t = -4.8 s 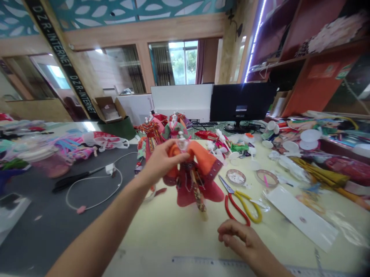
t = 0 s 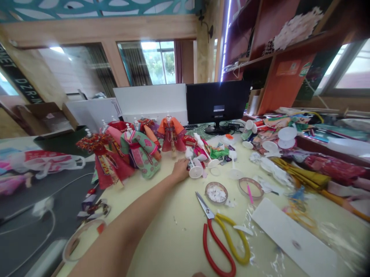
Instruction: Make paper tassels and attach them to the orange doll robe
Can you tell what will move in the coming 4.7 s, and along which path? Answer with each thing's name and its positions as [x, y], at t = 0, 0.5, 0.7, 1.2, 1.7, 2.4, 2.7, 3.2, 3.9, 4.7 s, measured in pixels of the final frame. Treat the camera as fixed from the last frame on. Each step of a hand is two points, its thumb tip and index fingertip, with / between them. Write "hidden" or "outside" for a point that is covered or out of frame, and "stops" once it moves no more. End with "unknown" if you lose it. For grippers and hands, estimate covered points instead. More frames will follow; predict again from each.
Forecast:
red and pale pink fabric bundle: [199, 160] [188, 163] [183, 172] [175, 187] [173, 241] [168, 249] [162, 268] outside outside outside
left hand: [192, 168]/[191, 163] [190, 159]/[191, 158] [187, 160]/[186, 164] [165, 182]/[170, 179] [169, 226]/[171, 201] [145, 244]/[150, 229] [133, 232]/[137, 216] [155, 252]/[159, 253] [120, 229]/[124, 219] outside/[169, 272]

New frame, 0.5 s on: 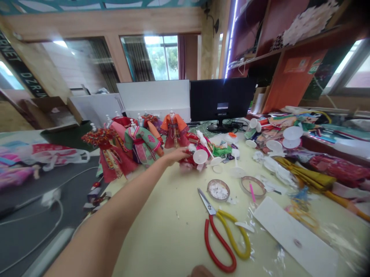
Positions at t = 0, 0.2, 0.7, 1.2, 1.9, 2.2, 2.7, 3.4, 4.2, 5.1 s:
red and pale pink fabric bundle: [191, 159] [185, 168] [179, 182] [176, 233] [171, 241] [165, 258] [165, 276] outside [164, 274] [170, 214]
white plastic mannequin stand: [197, 153] [195, 158] [195, 164] stops
left hand: [193, 156]/[194, 154] [190, 157]/[188, 160] [169, 177]/[174, 174] [173, 219]/[175, 196] [149, 236]/[154, 222] [137, 224]/[140, 209] [159, 243]/[162, 244] [125, 220]/[129, 211] outside/[171, 263] [153, 205]/[168, 201]

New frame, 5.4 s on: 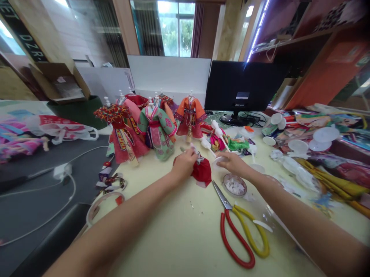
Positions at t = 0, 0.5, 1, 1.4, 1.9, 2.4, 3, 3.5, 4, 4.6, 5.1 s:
red and pale pink fabric bundle: [200, 169] [204, 160] [204, 161] [204, 161] [200, 163] [206, 161] [210, 160] [208, 158] stops
magenta, yellow and blue fabric bundle: [217, 141] [217, 141] [217, 141] [217, 141] [217, 141] [217, 141] [214, 137] [219, 133] [234, 126] [164, 195] [157, 209]
white plastic mannequin stand: [212, 152] [211, 152] [211, 153] [206, 156] [208, 155] stops
white plastic mannequin stand: [221, 136] [221, 136] [221, 136] [221, 136] [221, 136] [221, 136] [219, 133] [225, 130] [241, 114] [211, 174] [202, 161]
left hand: [190, 163]/[198, 161] [196, 164]/[203, 157] [202, 169]/[209, 165] [203, 173]/[209, 167] [189, 162]/[193, 153] [201, 160]/[206, 157] [210, 164]/[213, 160] [212, 167]/[213, 160] [216, 161]/[211, 147] [154, 190]/[149, 190] [139, 192]/[142, 194]
right hand: [219, 163]/[216, 161] [219, 164]/[216, 163] [218, 166]/[216, 165] [216, 172]/[211, 171] [217, 170]/[213, 169] [216, 168]/[212, 168] [210, 143]/[215, 133] [217, 131]/[219, 130] [235, 123]/[233, 118] [199, 176]/[193, 168] [185, 180]/[184, 178]

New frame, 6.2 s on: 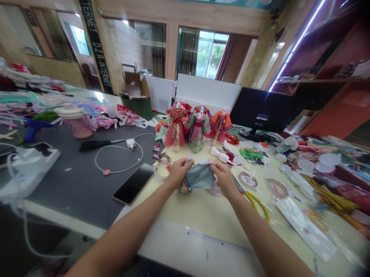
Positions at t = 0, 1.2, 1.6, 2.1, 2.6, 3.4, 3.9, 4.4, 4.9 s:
magenta, yellow and blue fabric bundle: [200, 177] [208, 178] [210, 172] [203, 175] [208, 180] [209, 174] [230, 143] [235, 146] [236, 145]
white plastic mannequin stand: [232, 152] [232, 152] [232, 152] [232, 152] [232, 152] [236, 151] [245, 145] [250, 147] [248, 145]
left hand: [194, 162]/[192, 164] [194, 180]/[197, 180] [210, 174]/[208, 172] [204, 177]/[201, 172] [207, 180]/[204, 175] [209, 174]/[203, 176] [229, 141]/[227, 142] [234, 144]/[232, 142] [237, 148]/[234, 146]
right hand: [210, 166]/[209, 170] [211, 183]/[208, 179] [206, 183]/[203, 180] [208, 183]/[208, 171] [210, 181]/[210, 179] [240, 156]/[240, 154] [251, 146]/[251, 150] [253, 152]/[254, 154] [251, 154]/[248, 155]

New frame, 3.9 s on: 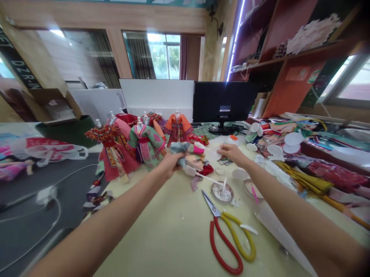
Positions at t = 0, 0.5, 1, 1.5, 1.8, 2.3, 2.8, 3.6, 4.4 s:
red and pale pink fabric bundle: [205, 169] [205, 169] [205, 169] [200, 172] [197, 170] [186, 155] [185, 164] [195, 164] [196, 171]
magenta, yellow and blue fabric bundle: [188, 155] [201, 151] [202, 151] [206, 148] stops
left hand: [187, 153]/[186, 153] [201, 149]/[198, 147] [205, 154]/[202, 150] [197, 174]/[194, 175] [193, 172]/[192, 171] [178, 147]/[178, 151] [180, 145]/[180, 149] [176, 143]/[172, 150] [184, 159]/[189, 157]
right hand: [215, 150]/[217, 153] [220, 156]/[221, 158] [219, 157]/[217, 159] [235, 151]/[233, 153] [213, 169]/[212, 170] [205, 182]/[205, 180] [201, 161]/[201, 158] [210, 140]/[211, 143] [202, 185]/[205, 185]

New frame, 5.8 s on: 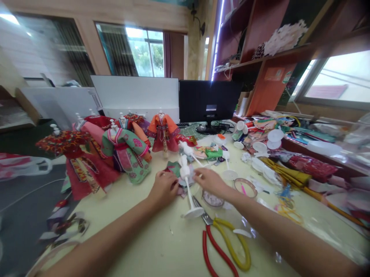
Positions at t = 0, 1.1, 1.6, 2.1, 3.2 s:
red and pale pink fabric bundle: [175, 174] [182, 183] [182, 183] [182, 183] hidden
green and purple fabric bundle: [214, 153] [214, 153] [213, 152] [224, 143] hidden
white plastic mannequin stand: [227, 161] [240, 157] [229, 163] [239, 154] [183, 244]
left hand: [178, 183]/[181, 185] [189, 167]/[192, 164] [197, 161]/[200, 158] [196, 164]/[201, 158] unknown
right hand: [197, 175]/[195, 173] [228, 146]/[230, 145] [218, 151]/[220, 151] [227, 139]/[229, 139] [164, 216]/[157, 188]

